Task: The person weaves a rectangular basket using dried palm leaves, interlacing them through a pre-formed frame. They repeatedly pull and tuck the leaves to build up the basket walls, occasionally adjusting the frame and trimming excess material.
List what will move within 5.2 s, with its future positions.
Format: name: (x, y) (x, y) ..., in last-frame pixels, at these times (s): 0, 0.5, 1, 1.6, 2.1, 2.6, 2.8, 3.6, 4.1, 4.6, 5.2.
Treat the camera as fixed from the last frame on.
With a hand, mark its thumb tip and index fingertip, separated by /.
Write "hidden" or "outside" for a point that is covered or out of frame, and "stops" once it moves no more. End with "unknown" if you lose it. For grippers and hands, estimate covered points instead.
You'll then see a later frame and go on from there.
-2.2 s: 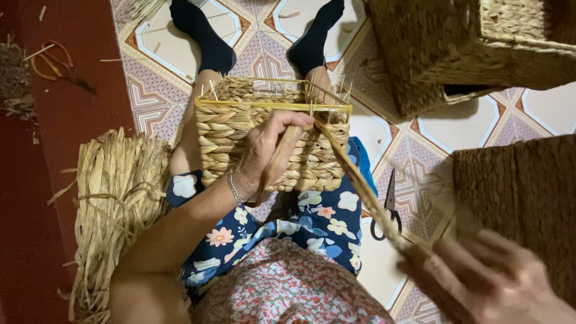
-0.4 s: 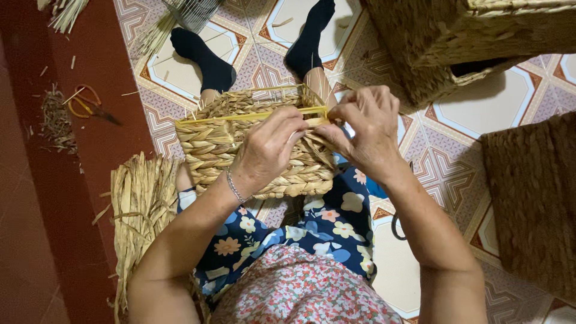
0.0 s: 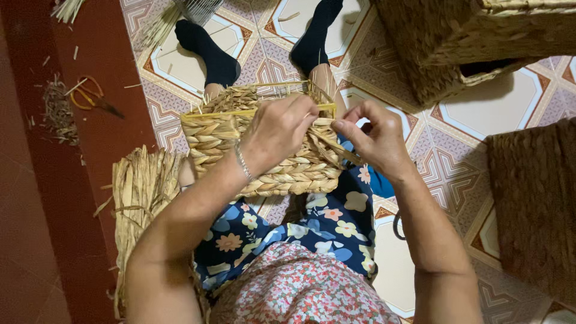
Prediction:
rectangular woven basket: (261, 144) (265, 147) (264, 144) (281, 146) (303, 122) (291, 130) (274, 132) (274, 132) (265, 137) stops
dried leaf strip: (326, 124) (327, 125) (328, 127) (359, 123) (366, 107) (347, 114) (348, 121) (348, 121) (348, 121) hidden hidden
long dried leaf strip: hidden hidden hidden hidden hidden (143, 171) (139, 163) (275, 121) (379, 90) (342, 114) (341, 117)
left hand: (312, 119)/(308, 115) (314, 104)/(308, 101) (314, 104)/(308, 103) (184, 91)/(177, 77) (148, 185)/(151, 188) (142, 175)/(149, 179) (145, 178)/(152, 179) (154, 153)/(143, 142) (319, 105)/(316, 92) (315, 146)/(322, 132) (323, 113)/(323, 110)
right hand: (337, 124)/(349, 127) (349, 122)/(360, 118) (340, 143)/(352, 141) (387, 135)/(386, 127) (399, 126)/(394, 124) (373, 132)/(369, 129) (293, 164)/(285, 158) unknown

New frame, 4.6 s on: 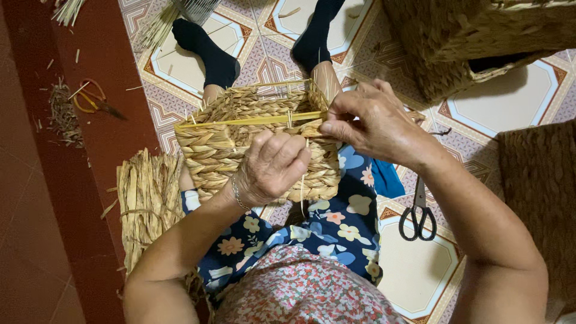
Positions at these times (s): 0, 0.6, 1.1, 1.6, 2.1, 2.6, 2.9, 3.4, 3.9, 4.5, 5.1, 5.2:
long dried leaf strip: (328, 126) (329, 129) (358, 124) (367, 132) (320, 73) (310, 66) (263, 69) (275, 76) (343, 116) (352, 115) (408, 113) (412, 112)
left hand: (301, 161)/(306, 147) (309, 126)/(309, 123) (310, 122)/(310, 106) (317, 124)/(311, 121) (314, 132)/(317, 122) (323, 122)/(319, 115) (324, 127)/(318, 115) (324, 129)/(327, 104) (314, 124)/(341, 108) (315, 78)/(338, 85) (325, 120)/(336, 85) (327, 119)/(330, 68)
right hand: (325, 130)/(338, 124) (334, 134)/(342, 127) (345, 150)/(352, 137) (393, 157)/(393, 147) (338, 147)/(331, 135) (329, 150)/(328, 138) (358, 127)/(356, 118) (332, 127)/(323, 124) (368, 101)/(374, 106) (384, 104)/(383, 98) (464, 87)/(469, 76) (461, 92)/(479, 82)

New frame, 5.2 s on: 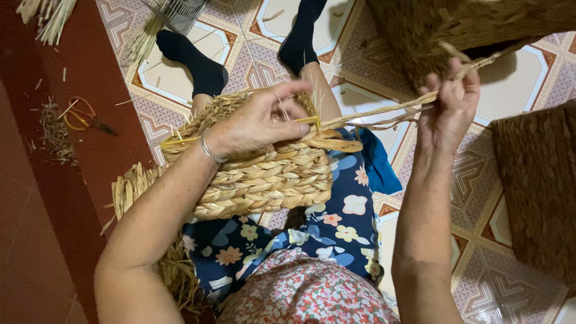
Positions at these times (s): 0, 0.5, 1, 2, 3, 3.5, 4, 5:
rectangular woven basket: (248, 157) (243, 148) (244, 151) (260, 130) (283, 127) (272, 130) (283, 126) (281, 128)
long dried leaf strip: (400, 106) (328, 103) (369, 105) (259, 125) (239, 151) (227, 150) (246, 156) (297, 131)
left hand: (308, 124)/(308, 70) (300, 127)/(306, 95) (303, 118)/(316, 97) (178, 135)/(160, 123) (220, 143)/(225, 127) (240, 155)/(233, 143) (230, 145)/(226, 141) (248, 161)/(249, 144)
right hand: (448, 82)/(465, 70) (345, 141)/(340, 124) (333, 111)/(332, 106) (346, 82)/(336, 79) (255, 144)/(251, 135) (222, 143)/(218, 134) (247, 140)/(262, 135) (241, 139)/(233, 134)

